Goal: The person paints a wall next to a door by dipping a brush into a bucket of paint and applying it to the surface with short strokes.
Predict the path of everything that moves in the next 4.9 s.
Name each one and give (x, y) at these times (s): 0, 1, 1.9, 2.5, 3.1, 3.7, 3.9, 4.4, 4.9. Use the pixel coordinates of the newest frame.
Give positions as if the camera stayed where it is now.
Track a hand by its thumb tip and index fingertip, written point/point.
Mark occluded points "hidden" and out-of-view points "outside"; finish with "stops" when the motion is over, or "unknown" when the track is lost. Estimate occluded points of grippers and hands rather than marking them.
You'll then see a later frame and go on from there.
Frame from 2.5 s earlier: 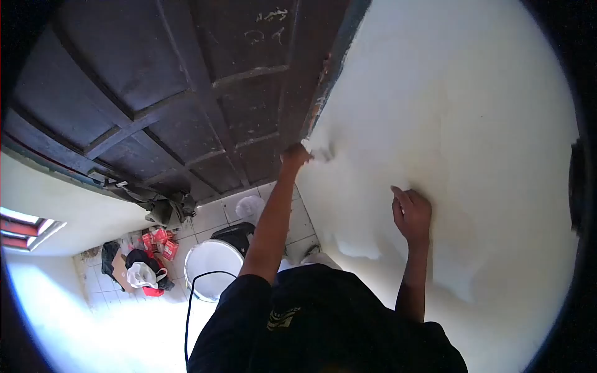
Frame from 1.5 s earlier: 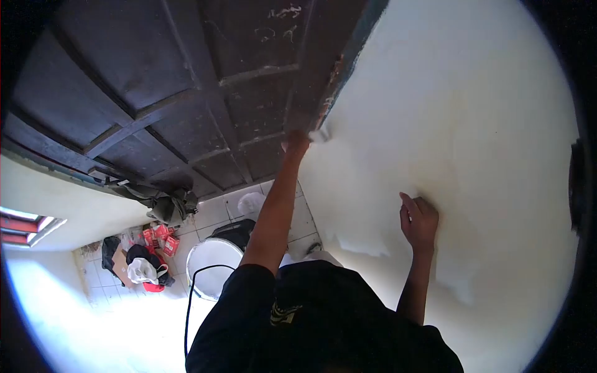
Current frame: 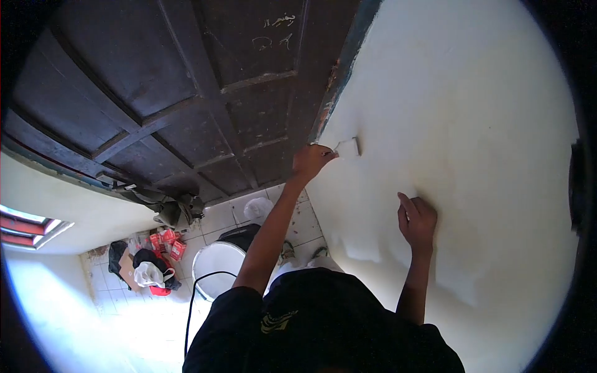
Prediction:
paintbrush: (343, 149) (322, 154) (313, 156) (300, 176) (335, 170) (303, 188) (288, 213) (261, 224) (258, 225)
left hand: (338, 156)/(331, 154) (309, 168)/(301, 165) (322, 170)/(331, 178) (302, 183)/(306, 189) (334, 190)/(340, 193) (298, 221)/(289, 208) (287, 259)/(283, 253) (197, 299)/(195, 298) (201, 289)/(200, 287)
right hand: (404, 205)/(400, 196) (402, 206)/(399, 197) (387, 228)/(384, 223) (386, 229)/(383, 225) (342, 204)/(341, 196) (302, 208)/(300, 210) (289, 223)/(290, 224) (265, 233)/(265, 232) (262, 233)/(262, 236)

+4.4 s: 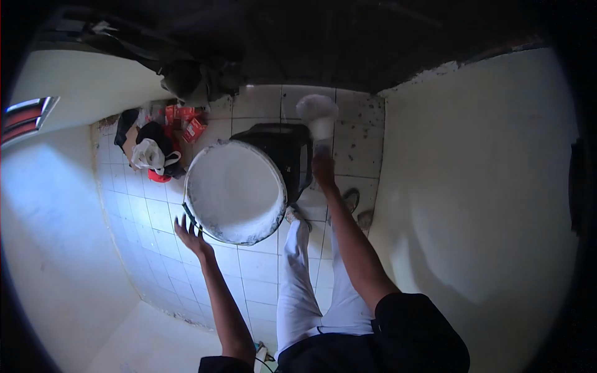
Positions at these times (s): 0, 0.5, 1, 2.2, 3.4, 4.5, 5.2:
paintbrush: (322, 135) (315, 136) (300, 141) (320, 151) (334, 173) (322, 179) (313, 186)
left hand: (179, 228)/(179, 220) (190, 211)/(191, 205) (190, 211)/(191, 205) (190, 212)/(194, 206) stops
right hand: (322, 152)/(322, 151) (318, 151)/(315, 154) (310, 156)/(312, 160) (329, 166)/(325, 179) (340, 185)/(334, 192) (319, 183)/(314, 190) (288, 205)/(296, 214)

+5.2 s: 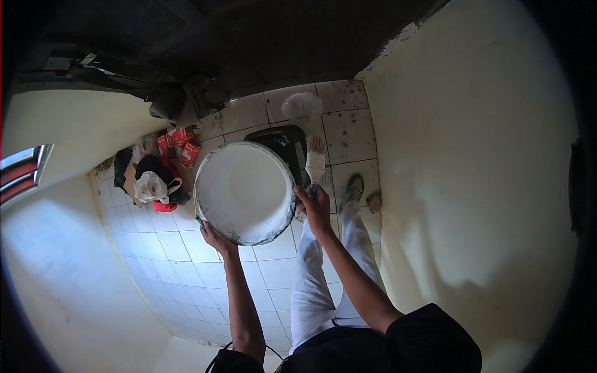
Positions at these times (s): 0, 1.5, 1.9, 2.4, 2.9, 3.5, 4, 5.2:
paintbrush: (315, 166) (393, 150) (498, 140) (541, 126) (520, 84) (467, 57) (502, 22) hidden
left hand: (204, 222)/(207, 217) (23, 179)/(25, 164) (323, 319)/(330, 311) (518, 192)/(510, 186) (522, 151)/(514, 130) (462, 65)/(447, 60) (486, 29)/(474, 33) unknown
right hand: (296, 190)/(306, 197) (365, 193)/(364, 182) (470, 199)/(466, 186) (512, 162)/(518, 168) (522, 126)/(493, 110) (503, 190)/(494, 181) (509, 203)/(501, 193) (510, 195)/(499, 186)

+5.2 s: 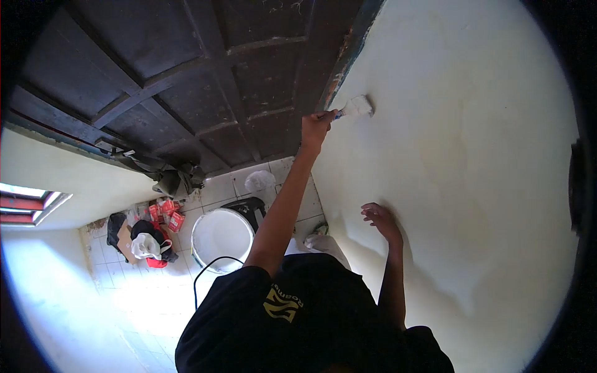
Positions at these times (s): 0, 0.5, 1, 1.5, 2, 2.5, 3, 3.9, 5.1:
paintbrush: (353, 109) (350, 121) (344, 103) (344, 125) (356, 117) (356, 137) (343, 110) (328, 127) (326, 135)
left hand: (334, 112)/(330, 126) (330, 131)/(329, 136) (331, 109)/(329, 116) (328, 134)/(325, 140) (339, 121)/(338, 129) (337, 143)/(336, 148) (333, 111)/(326, 113) (318, 126)/(314, 126) (320, 159)/(315, 158)

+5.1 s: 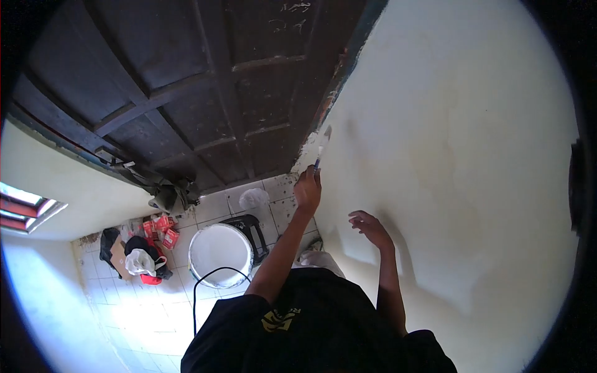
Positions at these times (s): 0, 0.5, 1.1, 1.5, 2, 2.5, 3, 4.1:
paintbrush: (322, 149) (345, 159) (343, 162) (349, 101) (396, 51) (386, 56) (395, 61) (381, 176)
left hand: (317, 172)/(312, 171) (337, 189)/(332, 180) (339, 184)/(344, 189) (348, 134)/(343, 122) (388, 77)/(383, 73) (375, 65)/(365, 55) (382, 75)/(375, 78) (366, 206)/(372, 200)
right hand: (352, 220)/(350, 217) (342, 184)/(339, 176) (344, 184)/(345, 184) (357, 201)/(355, 196) (361, 208)/(357, 206) (358, 214)/(355, 212) (364, 218)/(360, 215) (379, 237)/(373, 227)

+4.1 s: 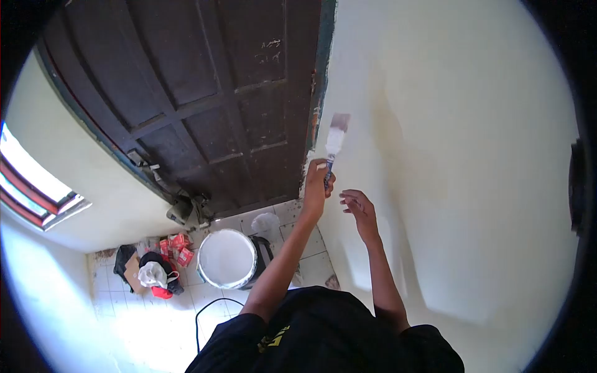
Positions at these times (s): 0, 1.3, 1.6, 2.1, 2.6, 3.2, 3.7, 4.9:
paintbrush: (334, 143) (278, 225) (257, 226) (255, 214) (234, 258) (221, 259) stops
left hand: (327, 167)/(332, 164) (256, 264)/(255, 257) (236, 252)/(238, 249) (223, 241)/(226, 238) (198, 271)/(194, 268) (197, 266)/(199, 268) stops
right hand: (348, 200)/(343, 194) (269, 246)/(264, 247) (246, 254)/(244, 252) (256, 243)/(256, 244) (236, 255)/(238, 252) (222, 257)/(223, 257) (222, 261)/(222, 259) (221, 262)/(224, 262)

